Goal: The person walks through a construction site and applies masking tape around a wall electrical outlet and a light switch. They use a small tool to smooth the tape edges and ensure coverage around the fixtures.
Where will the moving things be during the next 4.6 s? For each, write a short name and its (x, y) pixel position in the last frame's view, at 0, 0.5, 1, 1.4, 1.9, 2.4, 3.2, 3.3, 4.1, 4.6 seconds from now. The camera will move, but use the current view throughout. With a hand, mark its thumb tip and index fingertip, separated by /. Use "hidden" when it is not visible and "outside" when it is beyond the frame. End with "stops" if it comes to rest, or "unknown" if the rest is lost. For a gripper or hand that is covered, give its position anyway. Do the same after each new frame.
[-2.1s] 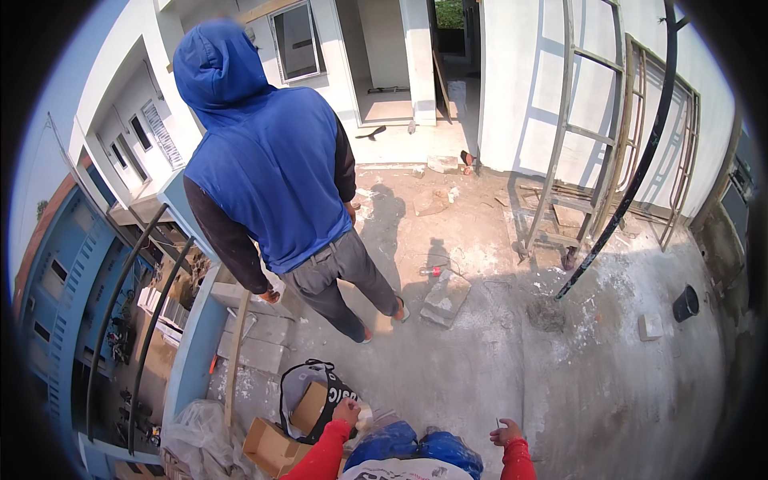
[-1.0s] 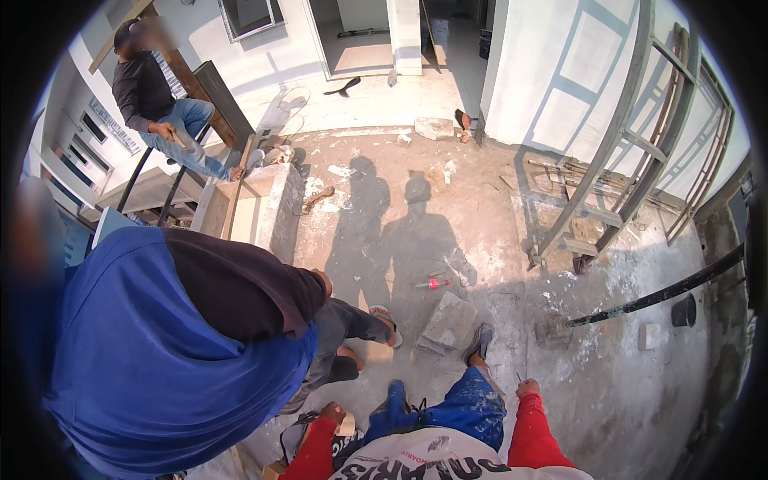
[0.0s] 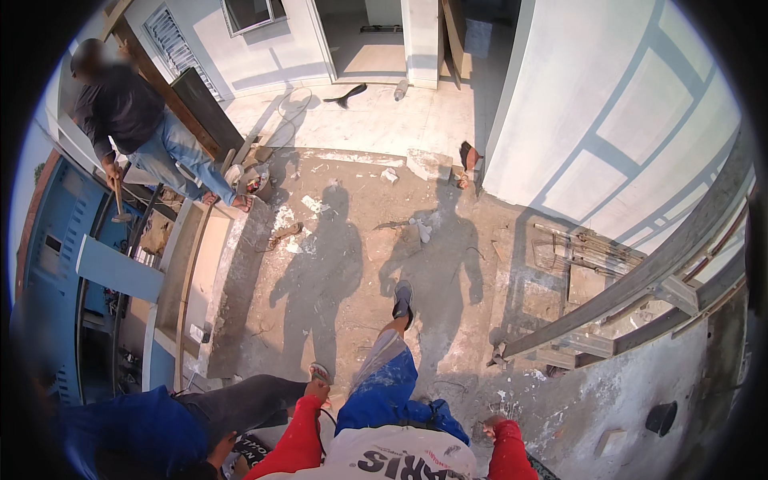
roll of clear tape: (323, 354) (343, 267) (375, 180) (397, 128) (414, 89) hidden hidden hidden (469, 24) (466, 19)
small thin metal blade: (464, 311) (460, 194) hidden hidden hidden hidden hidden hidden hidden hidden
left hand: (330, 387)/(329, 390) (336, 255)/(333, 256) (353, 212)/(350, 215) (382, 138)/(379, 140) (415, 85)/(412, 86) (440, 57)/(440, 58) (507, 52)/(507, 53) (503, 51)/(503, 52) (466, 21)/(465, 22) (464, 17)/(463, 18)
right hand: (483, 427)/(483, 431) (469, 195)/(469, 201) (478, 158)/(486, 172) (463, 108)/(467, 115) (481, 108)/(487, 117) (483, 80)/(486, 89) (515, 73)/(516, 83) (513, 72)/(514, 81) (507, 38)/(510, 46) (503, 28)/(507, 35)

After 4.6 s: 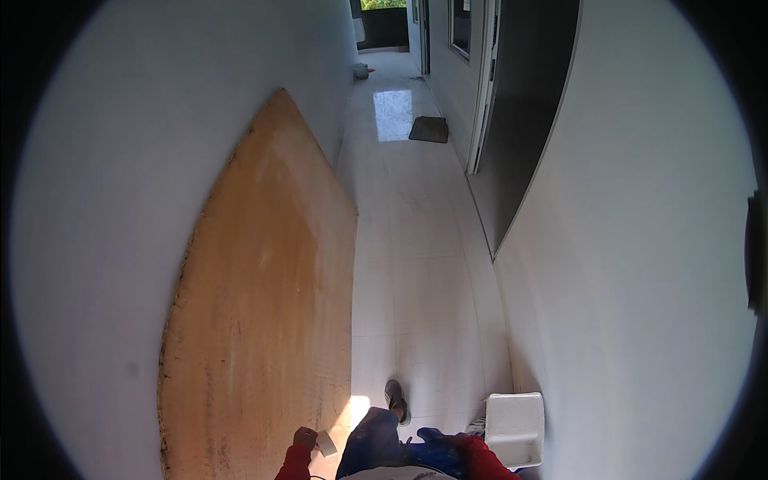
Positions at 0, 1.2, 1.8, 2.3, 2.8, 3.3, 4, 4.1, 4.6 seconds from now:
roll of clear tape: (325, 444) (349, 226) (364, 133) (368, 99) (371, 78) (384, 65) (397, 52) (402, 52) (420, 48)
left hand: (316, 431)/(314, 432) (347, 218)/(342, 222) (361, 129)/(358, 130) (354, 120)/(352, 121) (369, 76)/(368, 77) (365, 74)/(364, 75) (396, 51)/(395, 51) (401, 51)/(400, 51) (421, 47)/(420, 48)
right hand: (441, 436)/(452, 442) (444, 203)/(449, 215) (423, 129)/(429, 138) (424, 118)/(427, 125) (413, 86)/(414, 92) (418, 78)/(420, 83) (417, 61)/(419, 65) (419, 62)/(421, 66) (428, 59)/(428, 63)

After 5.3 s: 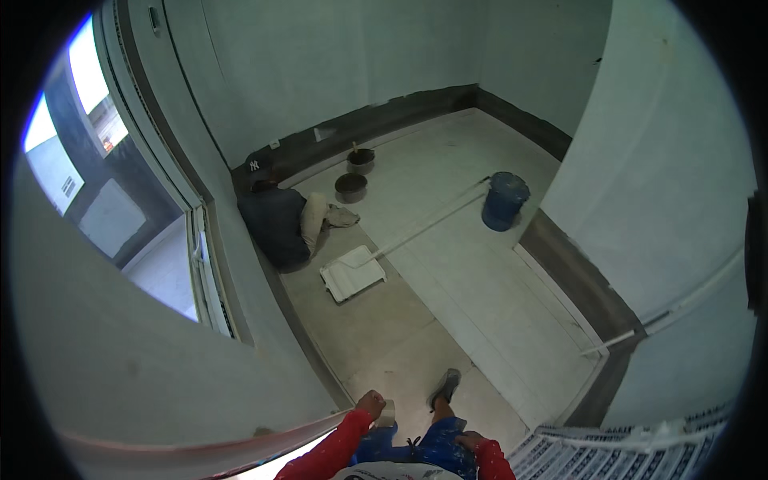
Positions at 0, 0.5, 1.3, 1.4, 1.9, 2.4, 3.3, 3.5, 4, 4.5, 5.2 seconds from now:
roll of clear tape: (385, 414) (383, 340) (395, 222) (407, 201) (392, 180) (421, 148) (453, 113) (443, 108) (458, 135) (454, 131) (458, 94)
left hand: (384, 401)/(380, 400) (381, 329)/(375, 328) (395, 214)/(388, 215) (407, 194)/(401, 195) (389, 173)/(384, 176) (391, 134)/(388, 137) (453, 110)/(450, 112) (440, 105)/(437, 107) (451, 132)/(451, 137) (450, 128)/(449, 133) (451, 96)/(451, 98)
right hand: (453, 440)/(459, 440) (486, 370)/(487, 373) (495, 247)/(495, 255) (492, 237)/(493, 245) (484, 197)/(486, 204) (482, 149)/(483, 157) (486, 120)/(486, 128) (494, 116)/(495, 123) (486, 108)/(486, 113) (485, 110)/(486, 114) (464, 92)/(458, 91)

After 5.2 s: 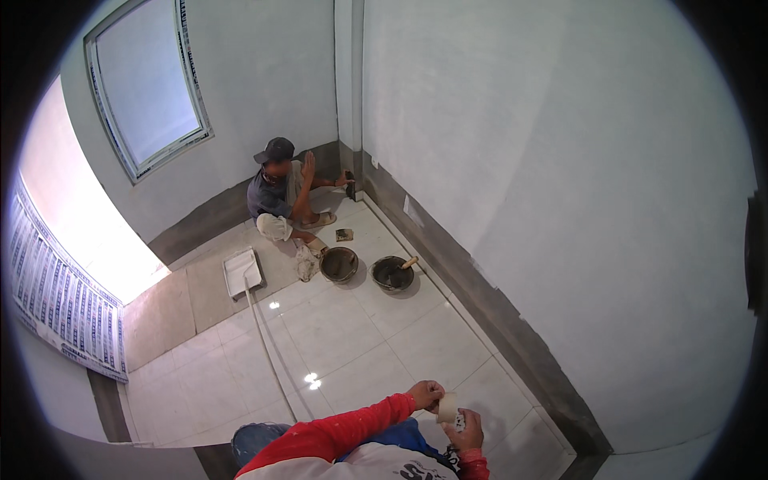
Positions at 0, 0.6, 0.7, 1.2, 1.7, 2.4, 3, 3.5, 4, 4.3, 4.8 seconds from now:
roll of clear tape: (450, 410) (441, 429) (442, 427) (444, 426) (442, 445) (478, 473) outside outside outside outside outside
left hand: (442, 395)/(443, 395) (435, 414)/(435, 416) (434, 411)/(433, 411) (436, 407)/(434, 408) (438, 433)/(438, 429) (473, 460)/(469, 457) outside outside outside outside outside
right hand: (444, 424)/(461, 413) (440, 435)/(444, 435) (441, 433)/(444, 432) (445, 430)/(449, 429) (443, 450)/(453, 443) outside/(488, 475) outside outside outside outside outside

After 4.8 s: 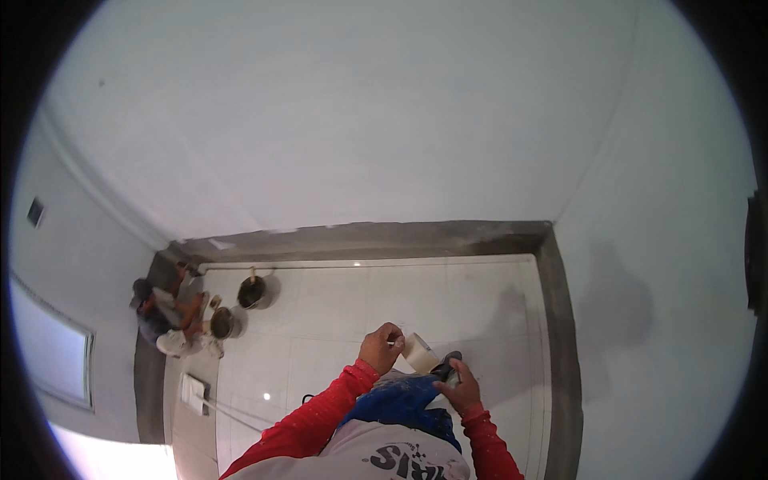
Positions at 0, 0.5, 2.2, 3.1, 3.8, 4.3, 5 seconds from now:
roll of clear tape: (419, 354) (563, 330) hidden hidden hidden hidden hidden
left hand: (403, 339)/(399, 335) (544, 305)/(546, 305) (694, 353)/(710, 350) (724, 327)/(727, 322) unknown
right hand: (437, 383)/(456, 360) (555, 342)/(579, 327) unknown

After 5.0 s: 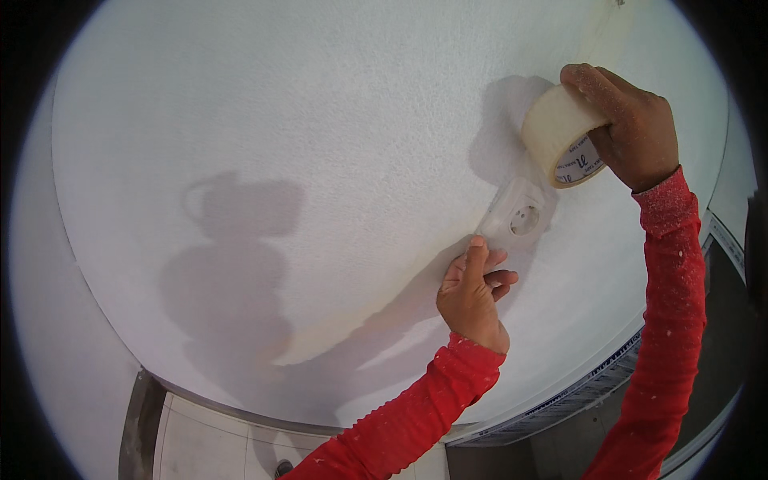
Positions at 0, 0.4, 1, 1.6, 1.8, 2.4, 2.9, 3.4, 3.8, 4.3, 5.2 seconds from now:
roll of clear tape: (566, 136) (565, 134) (554, 135) (556, 138) (557, 140) (567, 149) (565, 155) (545, 153) (547, 153) (559, 159) (586, 175)
left hand: (478, 237)/(485, 249) (472, 237)/(483, 249) (469, 235)/(479, 254) (471, 281)/(475, 277) (471, 315)/(454, 260) (490, 306)/(466, 240) (495, 320)/(468, 254) (483, 326)/(461, 256) (480, 321)/(461, 254) (484, 319)/(471, 250) (515, 305)/(494, 230)
right hand: (582, 110)/(566, 77) (596, 111)/(567, 73) (584, 111)/(554, 72) (566, 109)/(550, 77) (569, 110)/(557, 81) (578, 119)/(567, 90) (580, 118)/(560, 91) (576, 125)/(535, 81) (578, 127)/(532, 81) (578, 123)/(556, 94) (606, 148)/(599, 121)

